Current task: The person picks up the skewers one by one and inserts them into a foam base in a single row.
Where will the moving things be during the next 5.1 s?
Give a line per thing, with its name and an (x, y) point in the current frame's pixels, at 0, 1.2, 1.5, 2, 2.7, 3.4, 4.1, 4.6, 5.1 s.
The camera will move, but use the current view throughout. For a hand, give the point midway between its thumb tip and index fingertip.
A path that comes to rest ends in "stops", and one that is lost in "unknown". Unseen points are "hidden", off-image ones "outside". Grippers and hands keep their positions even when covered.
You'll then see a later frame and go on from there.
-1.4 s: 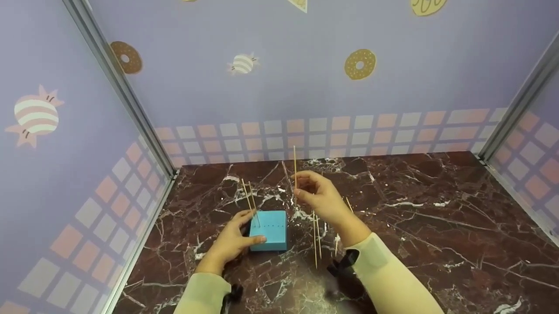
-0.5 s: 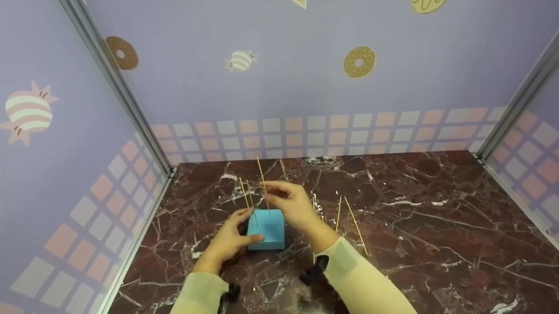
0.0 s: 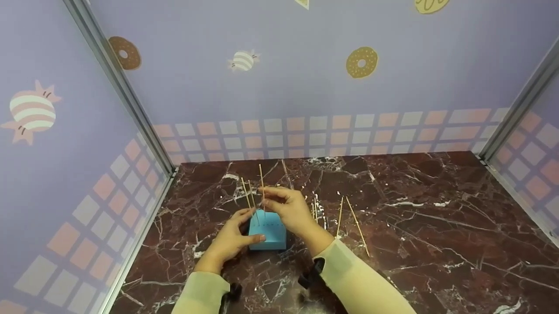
thin wooden skewer: (263, 192) (258, 198) stops
right hand: (257, 192) (255, 201) (255, 202) (255, 205) (255, 205) (260, 206) (305, 204) (332, 197) (345, 200)

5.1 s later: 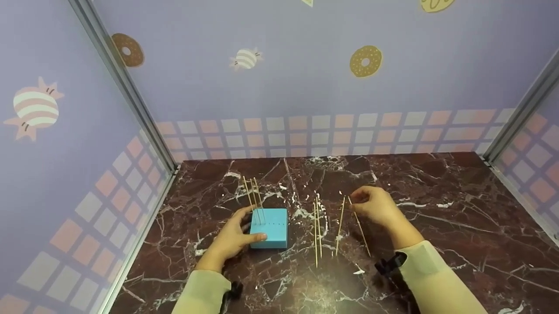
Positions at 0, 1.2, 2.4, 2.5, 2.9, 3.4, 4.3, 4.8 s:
thin wooden skewer: (359, 226) (361, 227) (364, 215) (364, 212) (362, 209) (352, 197) (333, 191) (317, 191)
right hand: (347, 200) (356, 218) (356, 207) (356, 204) (356, 201) (347, 194) (330, 186) (313, 186)

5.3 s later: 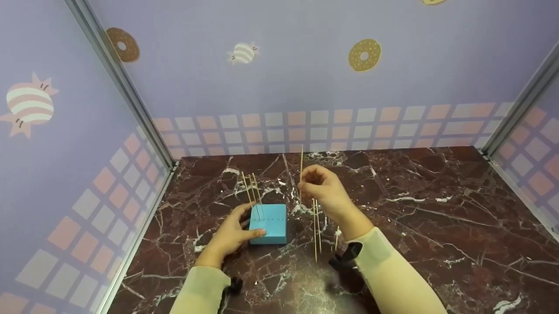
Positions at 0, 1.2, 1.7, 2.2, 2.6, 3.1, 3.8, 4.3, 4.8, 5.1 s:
thin wooden skewer: (301, 177) (270, 186) (268, 191) (266, 195) stops
right hand: (296, 180) (266, 188) (264, 192) (262, 196) (262, 198) (261, 199) (263, 198) (283, 195) (308, 191) (317, 194)

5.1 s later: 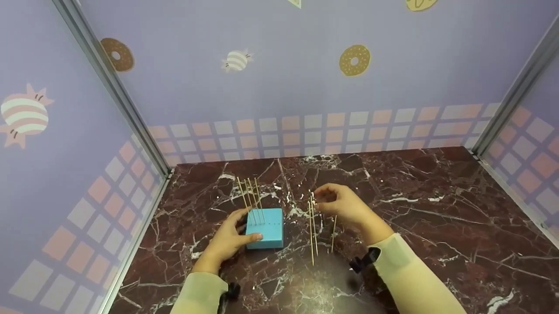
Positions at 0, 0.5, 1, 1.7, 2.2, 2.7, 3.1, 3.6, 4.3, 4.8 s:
thin wooden skewer: (335, 225) (335, 225) (335, 225) (334, 223) (337, 223) (343, 222) (343, 216) (342, 210) (335, 198) (334, 191)
right hand: (312, 197) (325, 193) (332, 197) (328, 210) (330, 213) (334, 212) (333, 207) (332, 197) (328, 192) (327, 185)

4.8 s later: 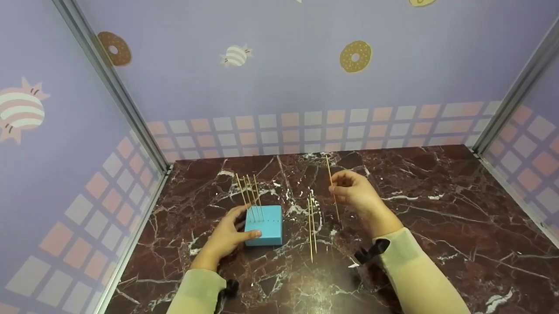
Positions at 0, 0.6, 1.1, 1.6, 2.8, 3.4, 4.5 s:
thin wooden skewer: (333, 188) (323, 183) (305, 182) (287, 176) (266, 194) (266, 196) (263, 197)
right hand: (326, 182) (317, 177) (300, 177) (282, 173) (262, 190) (260, 194) (259, 197)

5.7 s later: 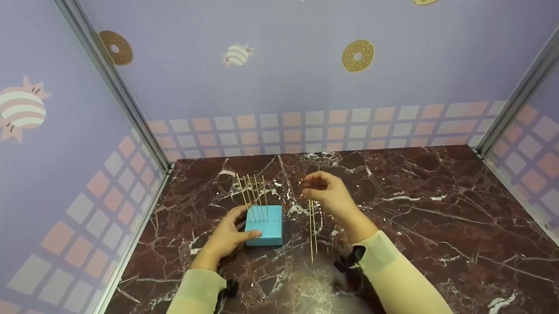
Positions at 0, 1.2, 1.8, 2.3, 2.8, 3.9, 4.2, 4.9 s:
thin wooden skewer: (314, 223) (314, 223) (314, 221) (324, 220) (329, 217) (329, 204) (326, 199) (317, 191)
right hand: (300, 185) (310, 205) (311, 213) (323, 211) (325, 216) (321, 195) (321, 189) (311, 180)

